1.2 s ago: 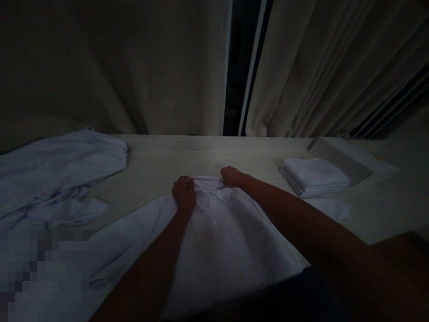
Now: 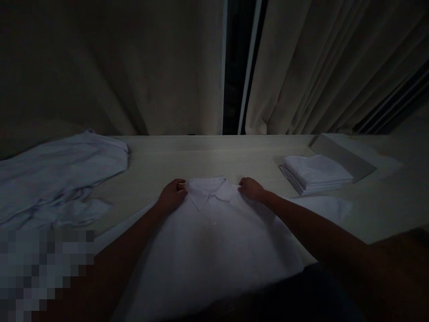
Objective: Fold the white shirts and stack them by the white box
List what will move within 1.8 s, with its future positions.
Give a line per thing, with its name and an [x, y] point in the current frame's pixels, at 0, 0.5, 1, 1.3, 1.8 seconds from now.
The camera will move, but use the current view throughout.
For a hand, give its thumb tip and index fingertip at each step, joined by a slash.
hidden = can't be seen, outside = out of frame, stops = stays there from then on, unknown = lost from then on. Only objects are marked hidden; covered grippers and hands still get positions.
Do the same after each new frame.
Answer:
white collared long-sleeve shirt: [216, 243] [215, 243] [211, 244] [205, 247] [215, 244]
left hand: [186, 191]/[186, 183] [186, 192]/[183, 189] [184, 192]/[186, 190] [181, 192]/[177, 189] [176, 191]/[173, 193]
right hand: [241, 190]/[240, 186] [246, 185]/[245, 183] [197, 185]/[188, 177] [194, 182]/[189, 180] [235, 183]/[231, 176]

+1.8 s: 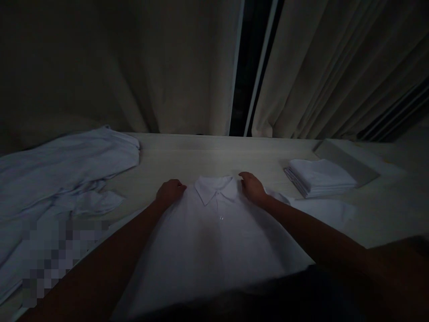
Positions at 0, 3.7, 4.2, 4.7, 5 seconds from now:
white collared long-sleeve shirt: [221, 240] [219, 244] [234, 256] [229, 244] [229, 244]
right hand: [243, 182]/[238, 175] [160, 245]/[157, 227] [262, 197]/[250, 192] [273, 202]/[259, 200] [275, 203]/[260, 202]

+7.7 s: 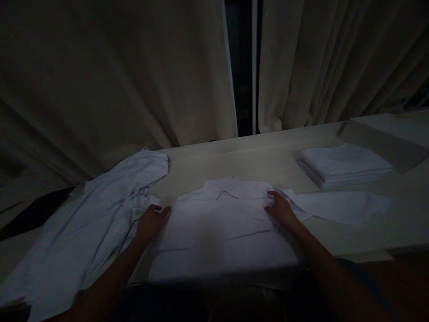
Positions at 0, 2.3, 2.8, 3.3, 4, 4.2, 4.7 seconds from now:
right hand: [267, 207]/[267, 192] [171, 190]/[176, 186] [174, 186]/[178, 183] [171, 198]/[177, 195] [171, 209]/[168, 201] [171, 207]/[169, 198] [177, 195]/[170, 194]

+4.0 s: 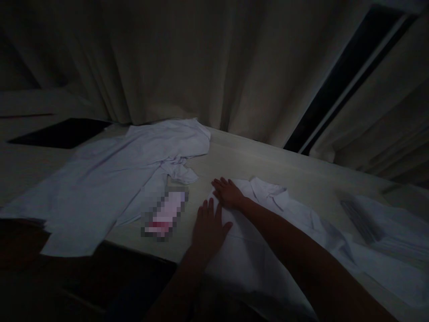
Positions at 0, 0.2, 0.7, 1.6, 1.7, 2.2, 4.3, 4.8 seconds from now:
left hand: [229, 222]/[220, 203] [231, 222]/[220, 203] [222, 212]/[213, 199] [208, 210]/[206, 210] [208, 210]/[205, 210] [229, 216]/[224, 201] [219, 214]/[206, 199] [230, 220]/[223, 201]
right hand: [215, 192]/[211, 183] [215, 191]/[213, 180] [221, 181]/[213, 176] [216, 180]/[218, 180] [215, 181]/[217, 179] [224, 184]/[218, 179] [212, 180]/[212, 175] [215, 175]/[215, 169]

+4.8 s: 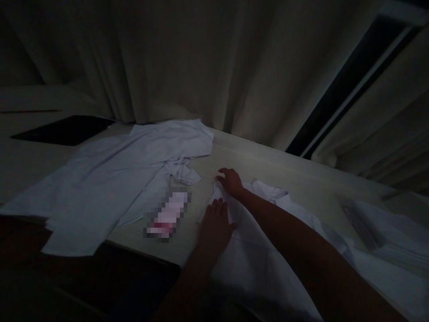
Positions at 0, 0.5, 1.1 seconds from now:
left hand: [233, 223]/[227, 203] [236, 225]/[228, 206] [294, 263]/[297, 245]
right hand: [219, 177]/[218, 171] [232, 193]/[230, 178] [388, 287]/[388, 276]

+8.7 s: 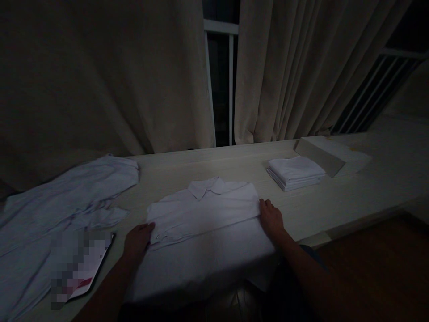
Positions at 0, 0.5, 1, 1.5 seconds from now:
right hand: [265, 211]/[261, 203] [254, 195]/[250, 188] [238, 199]/[246, 189] [238, 199]/[246, 188]

